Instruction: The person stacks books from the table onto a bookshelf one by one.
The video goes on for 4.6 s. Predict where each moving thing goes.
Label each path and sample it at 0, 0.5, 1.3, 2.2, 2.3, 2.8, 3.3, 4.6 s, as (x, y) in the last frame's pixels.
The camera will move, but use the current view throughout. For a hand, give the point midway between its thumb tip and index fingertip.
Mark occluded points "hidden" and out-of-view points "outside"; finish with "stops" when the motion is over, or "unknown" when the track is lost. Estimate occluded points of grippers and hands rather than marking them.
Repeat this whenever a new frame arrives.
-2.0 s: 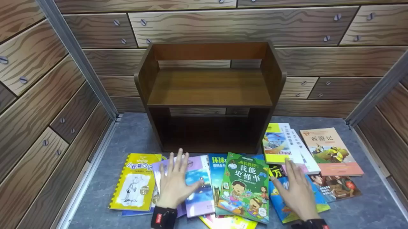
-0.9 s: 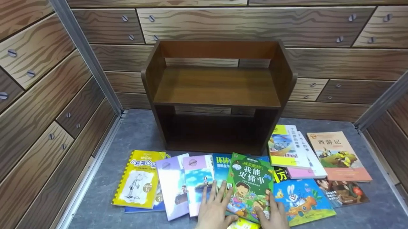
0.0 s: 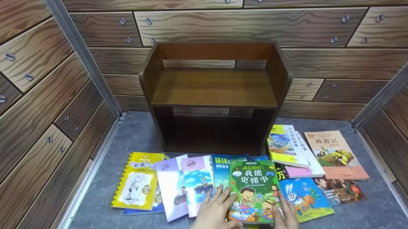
green children's book with cartoon kids: (253, 192) (253, 190) (236, 196) (238, 176) (239, 176) (237, 170) (235, 149) (224, 109)
left hand: (245, 208) (234, 183) (223, 170) (211, 164) (210, 164) (209, 163) (207, 149) (204, 121)
right hand: (280, 198) (281, 196) (266, 197) (277, 184) (277, 184) (268, 185) (272, 166) (254, 122)

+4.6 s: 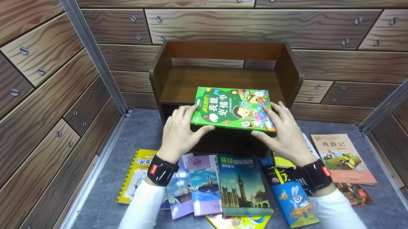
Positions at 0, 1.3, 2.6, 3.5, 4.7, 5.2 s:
green children's book with cartoon kids: (233, 108) (229, 88) stops
left hand: (212, 119) (213, 101) (211, 100) (221, 130) (232, 165) (231, 165)
right hand: (263, 122) (260, 103) (261, 102) (268, 131) (263, 191) (263, 190)

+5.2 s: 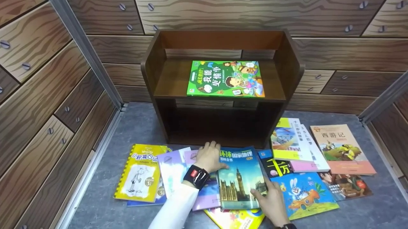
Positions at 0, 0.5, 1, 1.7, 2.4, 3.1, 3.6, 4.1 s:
blue geography book with Big Ben cover: (241, 177) (243, 174) (247, 173) (248, 178) (244, 154) (234, 146) (231, 140) (227, 139)
left hand: (230, 158) (229, 155) (237, 146) (237, 145) (223, 135) (211, 138) (215, 141) (213, 144)
right hand: (262, 183) (270, 176) (276, 173) (277, 170) (276, 169) (261, 160) (258, 151) (250, 147)

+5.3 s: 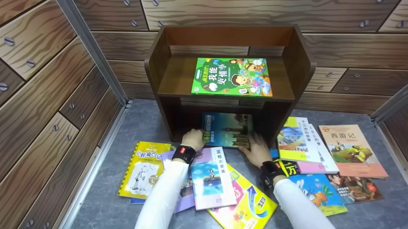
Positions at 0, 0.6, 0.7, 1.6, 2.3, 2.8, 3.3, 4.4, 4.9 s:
lavender and white book with blue whale cover: (211, 177) (211, 177) (211, 177) (211, 177) (211, 177) (211, 177) (212, 176) (217, 176) (233, 171)
left hand: (211, 142) (210, 142) (210, 141) (210, 143) (212, 139) (215, 145) (219, 158) (218, 148) (221, 145)
right hand: (249, 141) (249, 140) (250, 140) (251, 141) (252, 141) (255, 150) (248, 171) (247, 173) (267, 164)

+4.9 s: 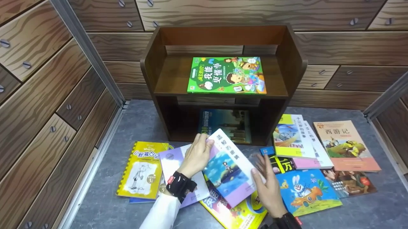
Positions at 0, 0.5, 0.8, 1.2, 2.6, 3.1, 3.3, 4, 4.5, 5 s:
lavender and white book with blue whale cover: (229, 168) (239, 155) (241, 156) (245, 154) (240, 113) (233, 96) (231, 91) (228, 85) (227, 81) (228, 77)
left hand: (218, 142) (215, 140) (217, 142) (219, 145) (221, 125) (216, 108) (215, 103) (213, 96) (212, 91) (212, 88)
right hand: (263, 160) (273, 163) (277, 161) (281, 159) (266, 128) (259, 109) (257, 103) (253, 96) (251, 91) (251, 87)

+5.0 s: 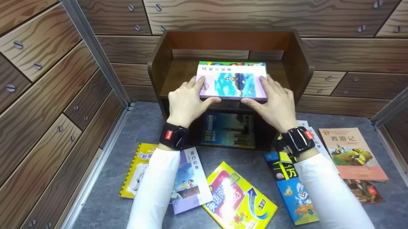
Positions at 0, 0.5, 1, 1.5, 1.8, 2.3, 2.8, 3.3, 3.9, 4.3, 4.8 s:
left hand: (217, 92) (217, 91) (217, 91) (217, 91) (215, 91) (213, 105) (221, 138) (227, 174) (227, 188) stops
right hand: (256, 92) (257, 91) (258, 92) (258, 92) (261, 92) (268, 100) (268, 131) (258, 174) (256, 203) stops

